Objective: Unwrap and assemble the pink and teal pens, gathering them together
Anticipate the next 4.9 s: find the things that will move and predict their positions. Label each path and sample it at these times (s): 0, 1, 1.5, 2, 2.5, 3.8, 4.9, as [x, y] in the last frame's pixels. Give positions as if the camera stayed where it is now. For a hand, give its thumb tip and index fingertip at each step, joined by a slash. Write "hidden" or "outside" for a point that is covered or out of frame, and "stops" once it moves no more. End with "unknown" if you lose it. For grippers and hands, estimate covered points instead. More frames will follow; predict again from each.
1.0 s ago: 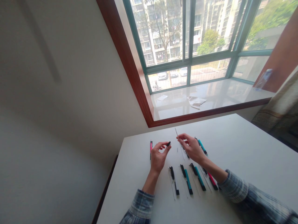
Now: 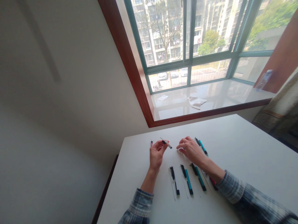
black pen grip section: [167, 144] [167, 145] [168, 145] [169, 145] [169, 146] [182, 135] [179, 139]
thin ink refill: [163, 140] [173, 141] [175, 141] [175, 142] [176, 141] [174, 140] [170, 142]
right hand: [180, 148]/[177, 151] [181, 137]/[180, 136] [180, 138]/[180, 136] [178, 141]/[179, 138] [180, 139]/[180, 136] [183, 136]/[182, 133] [179, 140]/[177, 137]

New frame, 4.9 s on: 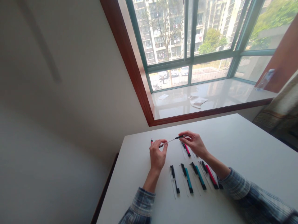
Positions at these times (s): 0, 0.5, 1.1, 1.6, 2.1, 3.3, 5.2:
black pen grip section: [180, 137] [176, 141] [176, 144] [176, 143] [176, 144] [175, 144] [171, 148]
white pen barrel with black clip: [162, 146] [165, 146] [166, 147] [166, 146] [166, 147] [161, 140] [165, 140]
right hand: [180, 139]/[178, 136] [178, 142]/[177, 140] [177, 143]/[177, 145] [177, 143]/[178, 142] [177, 143]/[179, 145] [176, 147]/[178, 146] [174, 154]/[175, 156]

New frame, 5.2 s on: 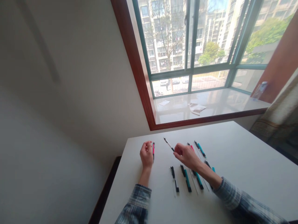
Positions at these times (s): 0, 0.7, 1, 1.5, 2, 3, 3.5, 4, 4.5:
black pen grip section: [173, 149] [165, 153] [161, 154] [156, 156] stops
white pen barrel with black clip: [167, 142] [155, 148] stops
black pen grip section: [173, 172] [173, 172] [173, 172] [173, 172] [173, 172] [173, 172] [172, 172] [172, 170] [166, 162]
right hand: [175, 153]/[176, 154] [156, 163]/[155, 158] [156, 165]/[154, 160] [179, 151]/[176, 150] [169, 169]/[168, 168] [178, 155]/[178, 157] [181, 154]/[180, 157] [180, 156]/[179, 158] [182, 152]/[180, 152]

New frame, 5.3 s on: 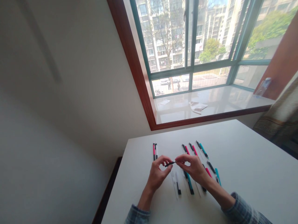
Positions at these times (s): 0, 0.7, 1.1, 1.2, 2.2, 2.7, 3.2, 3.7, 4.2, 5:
black pen grip section: [169, 164] [170, 165] [171, 164] [171, 164] [172, 160] [170, 160] [172, 159] [175, 159] [175, 164] [175, 169]
left hand: [172, 165]/[173, 163] [173, 166]/[174, 165] [174, 166]/[174, 164] [174, 165]/[173, 163] [170, 162]/[170, 162] [167, 158]/[167, 166] [170, 162]/[168, 161] [171, 164]/[170, 163] [172, 168]/[171, 168] [171, 172]/[176, 168]
right hand: [177, 163]/[175, 161] [176, 164]/[177, 166] [176, 164]/[179, 172] [176, 164]/[180, 172] [178, 161]/[175, 162] [179, 160]/[178, 160] [179, 162]/[180, 162] [177, 161]/[176, 159] [177, 165]/[175, 166] [177, 169]/[177, 172]

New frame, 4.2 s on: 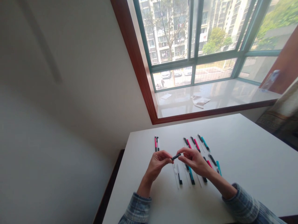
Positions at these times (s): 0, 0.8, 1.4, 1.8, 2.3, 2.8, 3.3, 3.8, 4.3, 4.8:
black pen grip section: [176, 156] [176, 161] [176, 162] [176, 162] [176, 163] [176, 164] [176, 156] [175, 156] [172, 153] [169, 148]
left hand: [173, 160]/[173, 160] [172, 164]/[177, 160] [172, 165]/[177, 162] [172, 165]/[178, 162] [173, 165]/[177, 163] [173, 165]/[176, 163] [171, 157]/[174, 155] [171, 159]/[174, 156] [170, 157]/[170, 154] [167, 153]/[166, 150]
right hand: [178, 157]/[177, 158] [179, 161]/[178, 164] [179, 162]/[178, 165] [179, 163]/[179, 167] [179, 163]/[180, 168] [179, 164]/[181, 168] [182, 158]/[181, 151] [192, 152]/[192, 142] [184, 138]/[182, 134] [179, 143]/[176, 138]

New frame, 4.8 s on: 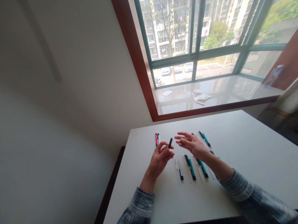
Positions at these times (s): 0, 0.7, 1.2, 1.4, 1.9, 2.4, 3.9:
small silver pen tip: hidden hidden hidden [179, 140] [176, 141] [177, 144] [177, 146]
right hand: [181, 139]/[177, 134] [180, 140]/[178, 138] [180, 139]/[179, 138] [181, 137]/[178, 141] [178, 143]/[175, 142] [177, 146]/[176, 143] [178, 145]/[180, 153]

